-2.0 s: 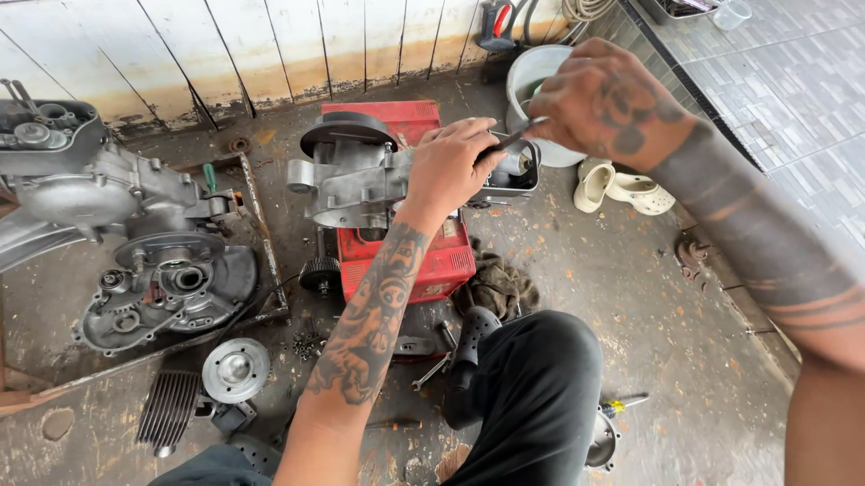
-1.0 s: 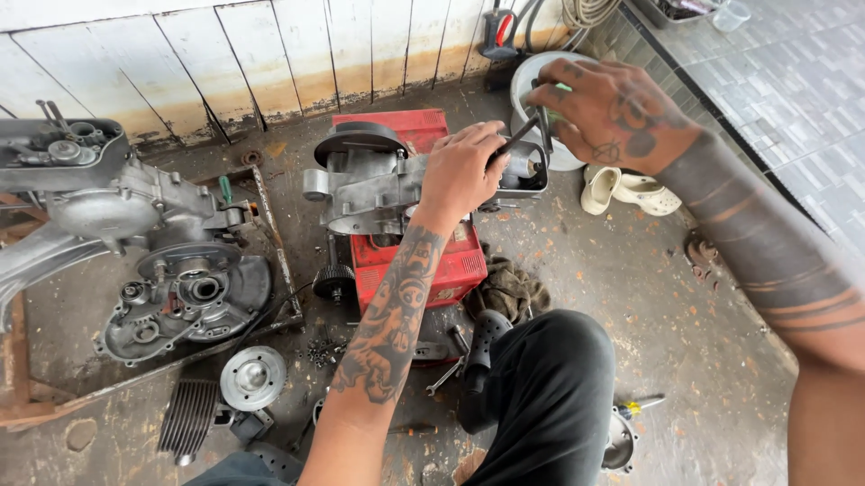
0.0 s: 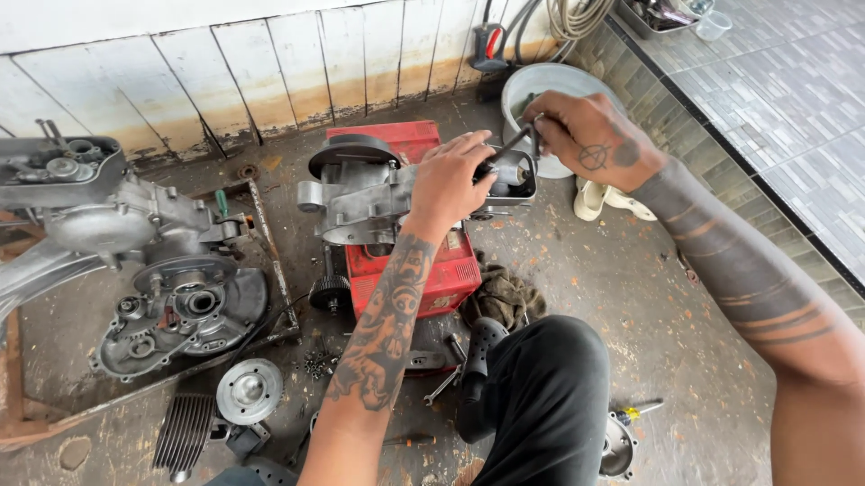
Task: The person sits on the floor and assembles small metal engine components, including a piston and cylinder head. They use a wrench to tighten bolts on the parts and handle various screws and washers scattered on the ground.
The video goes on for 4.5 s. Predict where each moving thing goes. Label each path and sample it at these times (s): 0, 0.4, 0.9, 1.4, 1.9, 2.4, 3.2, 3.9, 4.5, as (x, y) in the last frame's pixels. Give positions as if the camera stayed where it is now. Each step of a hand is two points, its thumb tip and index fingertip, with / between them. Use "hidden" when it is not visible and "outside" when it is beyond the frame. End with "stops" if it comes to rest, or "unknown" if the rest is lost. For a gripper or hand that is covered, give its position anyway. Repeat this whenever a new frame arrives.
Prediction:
black T-handle socket wrench: (515, 140) (517, 152) (519, 148) (510, 141) (518, 143) (518, 153) (515, 150) (511, 147) (537, 137)
left hand: (492, 174)/(490, 152) (495, 183)/(482, 139) (491, 176)/(477, 134) (492, 173)/(476, 130) (492, 175)/(479, 132) (490, 176)/(477, 133) (491, 178)/(479, 136) (492, 177)/(465, 142) (491, 173)/(468, 154)
right hand: (543, 124)/(528, 125) (527, 134)/(538, 100) (545, 141)/(545, 123) (539, 141)/(523, 117) (551, 140)/(533, 119) (534, 135)/(535, 130) (544, 148)/(536, 127) (538, 136)/(534, 123) (564, 119)/(565, 106)

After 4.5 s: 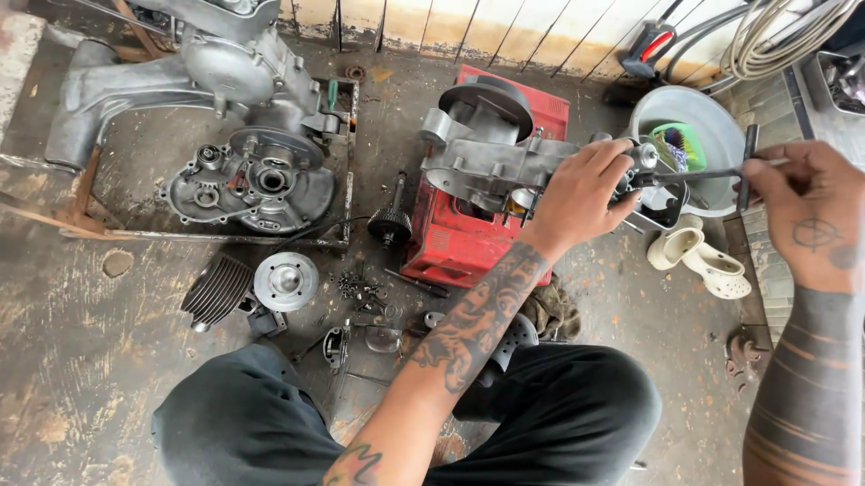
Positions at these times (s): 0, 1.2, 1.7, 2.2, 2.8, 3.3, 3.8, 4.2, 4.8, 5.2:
black T-handle socket wrench: (710, 174) (706, 165) (707, 172) (700, 169) (704, 165) (701, 166) (692, 171) (704, 170) (695, 174) (696, 173)
right hand: (756, 169)/(765, 156) (755, 156)/(745, 150) (746, 166)/(749, 158) (736, 157)/(762, 137) (746, 178)/(750, 146) (751, 158)/(742, 142) (720, 158)/(752, 130) (737, 186)/(739, 148) (760, 178)/(727, 164) (774, 173)/(730, 152)

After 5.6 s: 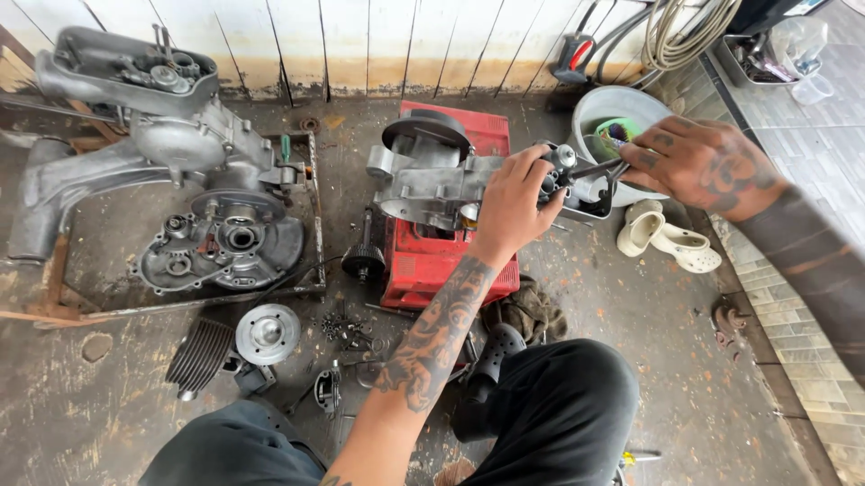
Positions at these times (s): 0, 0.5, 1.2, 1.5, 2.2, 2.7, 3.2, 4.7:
right hand: (627, 170)/(628, 141) (637, 153)/(621, 135) (634, 165)/(644, 155) (624, 154)/(642, 161) (676, 150)/(622, 154) (634, 191)/(622, 143) (602, 141)/(639, 119) (651, 150)/(621, 137)

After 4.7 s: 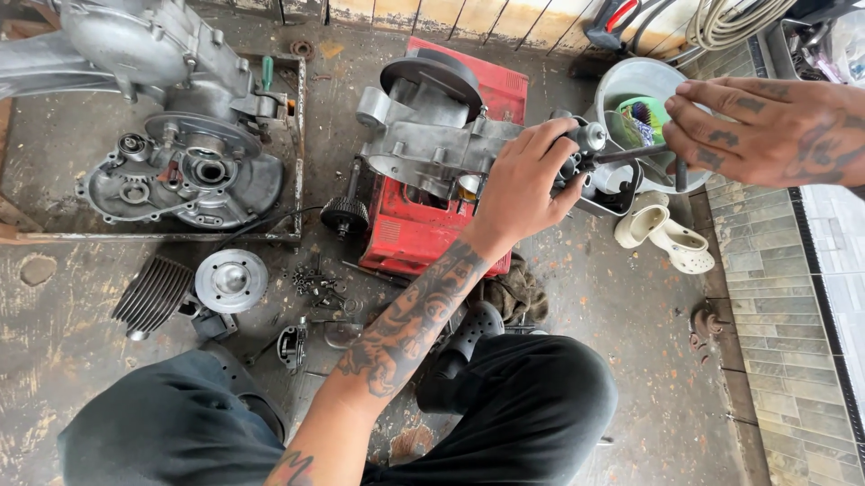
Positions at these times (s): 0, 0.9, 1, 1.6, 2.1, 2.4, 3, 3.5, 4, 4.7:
black T-handle socket wrench: (642, 153) (647, 156) (646, 155) (648, 152) (652, 155) (653, 154) (650, 156) (654, 151) (650, 152) (717, 240)
left hand: (579, 175)/(573, 150) (584, 173)/(579, 152) (588, 180)/(581, 151) (593, 197)/(577, 147) (595, 199)/(580, 147) (600, 199)/(580, 147) (596, 199)/(584, 147) (597, 194)/(586, 144) (598, 189)/(583, 142) (522, 234)/(550, 172)
right hand: (704, 144)/(671, 123) (672, 183)/(673, 129) (671, 179)/(674, 127) (661, 167)/(684, 143) (663, 146)/(687, 154) (667, 147)/(687, 156) (665, 138)/(688, 151) (676, 134)/(689, 150) (673, 128)/(688, 144) (785, 210)/(763, 236)

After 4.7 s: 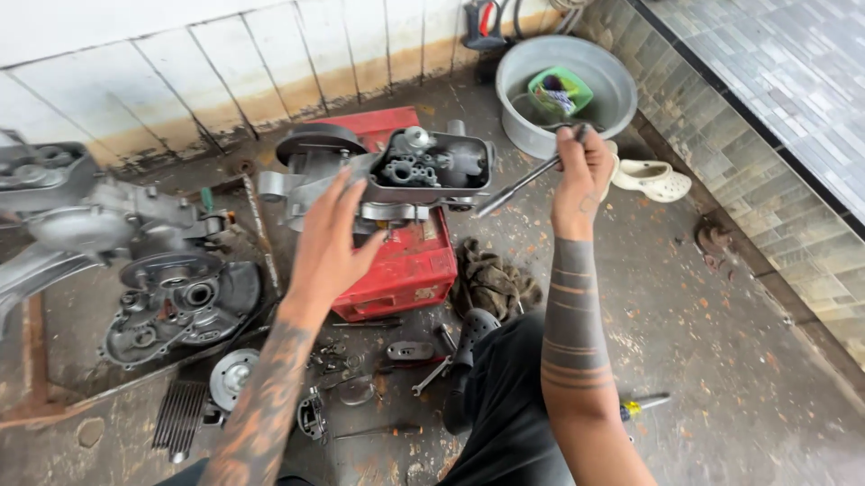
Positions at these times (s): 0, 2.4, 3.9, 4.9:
black T-handle socket wrench: (530, 177) hidden (387, 392) (382, 394)
left hand: (383, 234)/(365, 180) (120, 427)/(142, 410) (362, 398)/(367, 399) (373, 416)/(372, 400)
right hand: (564, 132)/(562, 159) (378, 372)/(382, 367) (398, 408)/(401, 375) (390, 415)/(390, 384)

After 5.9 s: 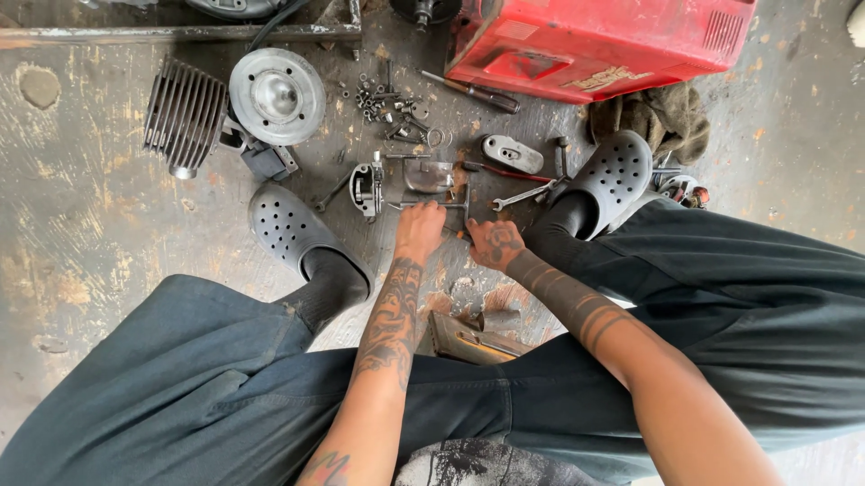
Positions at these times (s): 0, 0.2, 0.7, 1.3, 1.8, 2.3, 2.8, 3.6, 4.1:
left hand: (440, 240)/(437, 216) (440, 240)/(439, 213) (434, 225)/(440, 207) (434, 224)/(439, 212) (440, 238)/(439, 215) (441, 238)/(437, 224) (439, 233)/(438, 226) (439, 227)/(441, 222) (436, 214)/(439, 202)

